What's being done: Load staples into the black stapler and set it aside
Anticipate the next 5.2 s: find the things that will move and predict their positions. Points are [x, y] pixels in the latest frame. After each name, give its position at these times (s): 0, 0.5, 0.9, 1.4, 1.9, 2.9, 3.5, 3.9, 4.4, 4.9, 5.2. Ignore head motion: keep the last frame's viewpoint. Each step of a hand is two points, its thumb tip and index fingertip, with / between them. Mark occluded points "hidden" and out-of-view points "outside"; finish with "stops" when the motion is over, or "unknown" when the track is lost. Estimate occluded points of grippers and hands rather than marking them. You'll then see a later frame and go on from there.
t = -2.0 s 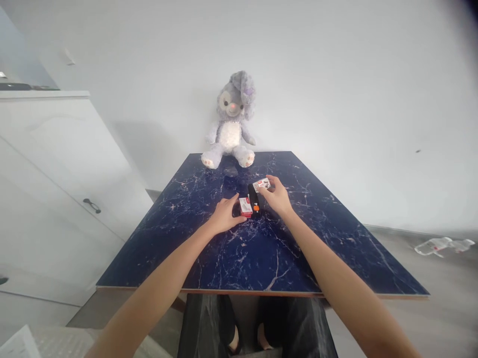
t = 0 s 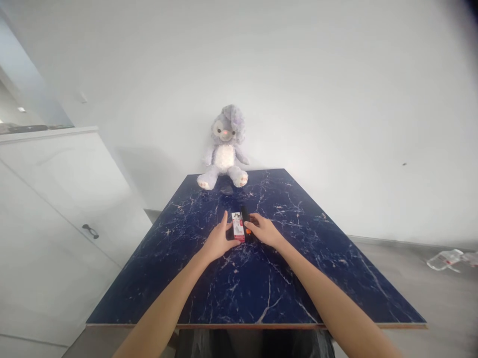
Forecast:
black stapler with orange tab: [246, 223] [287, 199] [309, 196] [305, 197] [305, 197] [305, 197] [304, 199] [286, 198] [208, 207] stops
small white box with dark picture: [237, 217] [272, 198] [294, 192] [291, 195] [291, 195] [291, 195] [291, 195] [275, 196] [192, 206] [195, 205] [200, 206]
red and white staple box: [238, 229] [276, 206] [297, 197] [297, 200] [297, 200] [297, 200] [297, 200] [277, 202] [197, 215] stops
left hand: [240, 241]/[227, 209] [279, 218]/[266, 193] [300, 208]/[291, 189] [266, 203]/[263, 195] [218, 215]/[221, 214] [235, 221]/[239, 223] [211, 217]/[217, 220] [208, 216]/[213, 219] [195, 215]/[196, 210] [191, 206]/[192, 203] [191, 206]/[196, 204]
right hand: [246, 221]/[246, 216] [282, 202]/[284, 200] [301, 197]/[310, 194] [305, 198]/[317, 192] [268, 209]/[263, 202] [267, 215]/[263, 216] [305, 200]/[310, 200] [285, 202]/[289, 201] [206, 215]/[211, 212] [206, 218]/[208, 212] [205, 218]/[207, 214]

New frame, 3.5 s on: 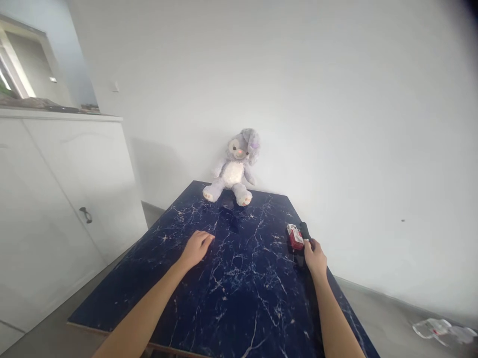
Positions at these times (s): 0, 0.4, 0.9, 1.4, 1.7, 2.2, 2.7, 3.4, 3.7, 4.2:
black stapler with orange tab: [305, 237] [287, 231] [211, 224] [208, 225] [208, 224] [204, 229] stops
small white box with dark picture: [292, 229] [276, 226] [196, 218] [198, 216] stops
red and white staple box: [297, 236] [278, 233] [199, 228] [198, 228] [198, 228] [189, 243] [185, 238] [193, 227] stops
left hand: [212, 235]/[217, 238] [209, 232]/[213, 235] [197, 228]/[198, 222] [194, 217]/[195, 214] [194, 217]/[198, 215] [189, 222]/[192, 224] [187, 244]/[184, 233] [187, 220]/[188, 215] [196, 238]/[191, 214] [197, 239]/[195, 218]
right hand: [305, 239]/[309, 239] [285, 236]/[289, 234] [207, 231]/[212, 228] [206, 234]/[209, 227] [205, 233]/[208, 229] [207, 232]/[211, 220] [213, 229]/[214, 221] [210, 228]/[208, 218] [208, 230]/[207, 222] [219, 226]/[217, 214]

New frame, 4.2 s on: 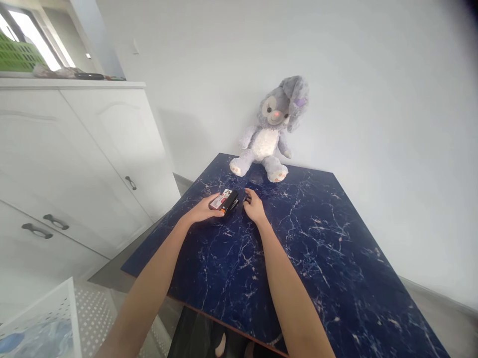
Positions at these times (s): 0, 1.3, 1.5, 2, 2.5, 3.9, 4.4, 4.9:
red and white staple box: [218, 202] [215, 189] [218, 191] [240, 208] [246, 218] [209, 198] [219, 204] [223, 202]
strip of metal staples: hidden hidden [251, 193] [266, 220] [261, 215] hidden hidden hidden
left hand: [223, 214]/[221, 192] [212, 190]/[216, 185] [215, 192]/[217, 187] [233, 208]/[238, 202] [242, 217]/[247, 214] [211, 198]/[212, 193] [222, 215]/[228, 197] [230, 222]/[231, 194]
right hand: [247, 203]/[244, 189] [248, 196]/[243, 191] [252, 193]/[254, 191] [265, 220]/[267, 218] [265, 218]/[261, 215] [256, 224]/[254, 220] [254, 202]/[259, 182] [248, 202]/[245, 182]

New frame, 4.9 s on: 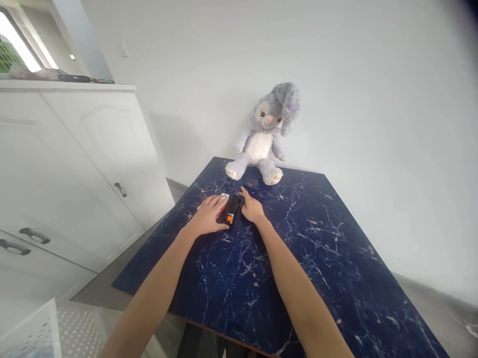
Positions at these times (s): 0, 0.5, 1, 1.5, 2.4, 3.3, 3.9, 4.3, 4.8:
black stapler with orange tab: [232, 209] [233, 208] [233, 207] [235, 206] [235, 207] [243, 203] [237, 209] [228, 208] [228, 208]
red and white staple box: [221, 207] [220, 208] [220, 208] [213, 206] [214, 210] [225, 227] stops
left hand: [229, 228]/[229, 198] [229, 227]/[226, 197] [228, 224]/[225, 197] [215, 206]/[214, 199] [216, 215]/[213, 203] [225, 231]/[226, 218] [208, 204]/[209, 200] [233, 230]/[236, 227] [265, 224]/[268, 221]
right hand: [246, 206]/[242, 186] [243, 200]/[238, 183] [244, 205]/[238, 190] [257, 211]/[259, 199] [236, 215]/[243, 199] [242, 208]/[247, 206] [235, 215]/[236, 210] [255, 210]/[257, 198] [286, 229]/[282, 215]

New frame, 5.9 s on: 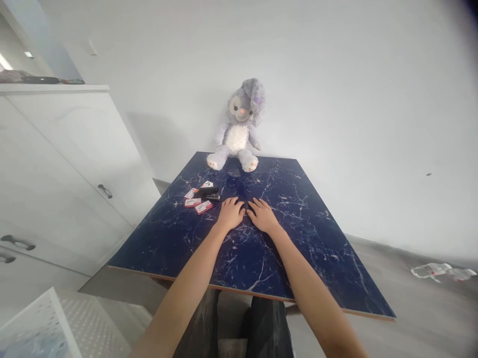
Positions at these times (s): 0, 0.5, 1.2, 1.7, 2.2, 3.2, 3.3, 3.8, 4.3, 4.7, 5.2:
black stapler with orange tab: [208, 193] [208, 193] [208, 193] [208, 193] [208, 193] [242, 212] [242, 211] [241, 210] [247, 209] stops
red and white staple box: [193, 202] [193, 202] [193, 202] [193, 202] [193, 202] [223, 219] [223, 220] [222, 218] [237, 216] [238, 218] [232, 205]
left hand: [245, 209]/[245, 203] [245, 208]/[247, 204] [246, 207]/[247, 203] [249, 203]/[249, 206] [198, 183]/[204, 184] [221, 215]/[220, 212] [219, 220]/[219, 213] [218, 218]/[217, 214] [233, 215]/[235, 213] [234, 214]/[236, 213] [227, 201]/[228, 200]
right hand: [250, 210]/[249, 202] [251, 211]/[250, 204] [251, 208]/[251, 199] [254, 204]/[251, 204] [251, 203]/[250, 195] [244, 218]/[246, 213] [244, 216]/[246, 212] [243, 214]/[246, 210] [243, 227]/[241, 210] [240, 225]/[238, 212] [250, 213]/[247, 208]

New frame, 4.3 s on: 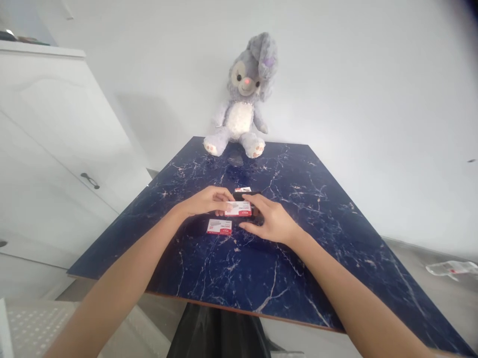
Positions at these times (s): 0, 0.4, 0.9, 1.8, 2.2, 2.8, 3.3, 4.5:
red and white staple box: [238, 209] [238, 211] [230, 195] [235, 200] [232, 194] [250, 207] [251, 221] [240, 229]
left hand: [232, 208]/[234, 205] [233, 206]/[236, 205] [224, 189]/[226, 188] [229, 191]/[230, 191] [227, 188]/[227, 188] [235, 196]/[237, 194] [250, 219]/[253, 196] [232, 196]/[236, 194]
right hand: [246, 224]/[243, 201] [241, 221]/[239, 203] [255, 205]/[251, 199] [254, 209]/[255, 210] [267, 193]/[266, 194] [264, 193]/[264, 196] [258, 200]/[258, 202] [271, 191]/[273, 189]

